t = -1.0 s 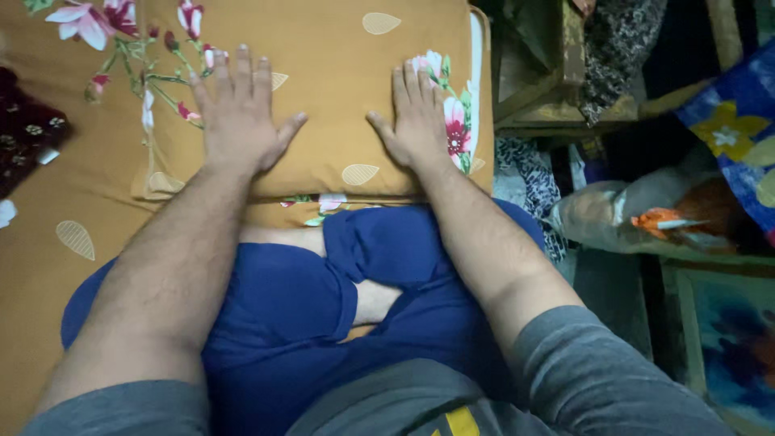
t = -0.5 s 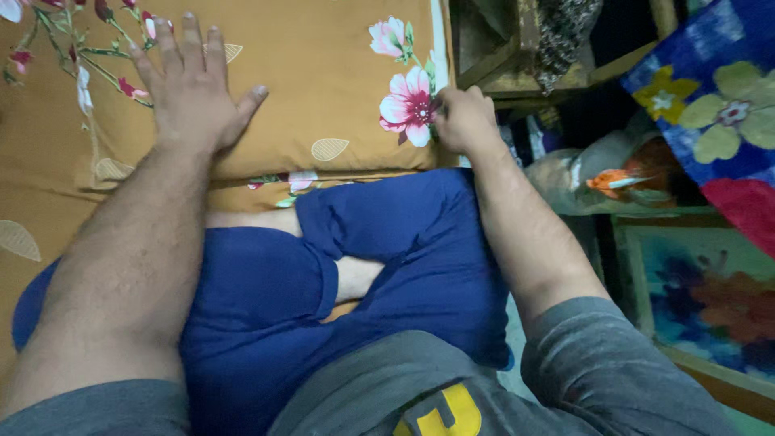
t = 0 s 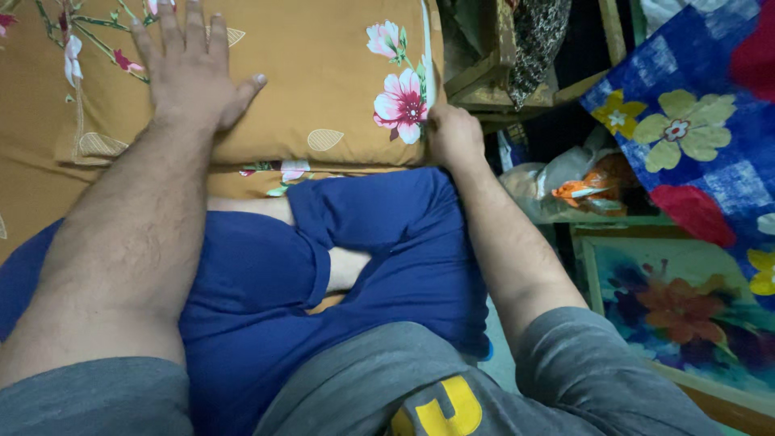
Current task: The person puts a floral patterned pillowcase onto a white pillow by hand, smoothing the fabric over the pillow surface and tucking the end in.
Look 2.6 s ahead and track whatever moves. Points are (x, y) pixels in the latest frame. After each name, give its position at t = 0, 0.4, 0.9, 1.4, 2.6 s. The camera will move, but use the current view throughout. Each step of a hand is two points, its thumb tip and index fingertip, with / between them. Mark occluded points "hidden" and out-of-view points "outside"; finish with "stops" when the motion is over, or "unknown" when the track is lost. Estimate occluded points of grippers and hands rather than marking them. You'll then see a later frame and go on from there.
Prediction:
pillow in mustard floral pillowcase: (265, 69) (260, 73) (264, 71) (260, 67) (108, 40)
left hand: (262, 76)/(215, 10) (260, 78)/(214, 13) (262, 77)/(213, 8) (249, 66)/outside outside
right hand: (433, 127)/(432, 123) (427, 114)/(430, 104) (417, 109)/(432, 109) (407, 108)/(416, 110) (344, 102)/(351, 98)

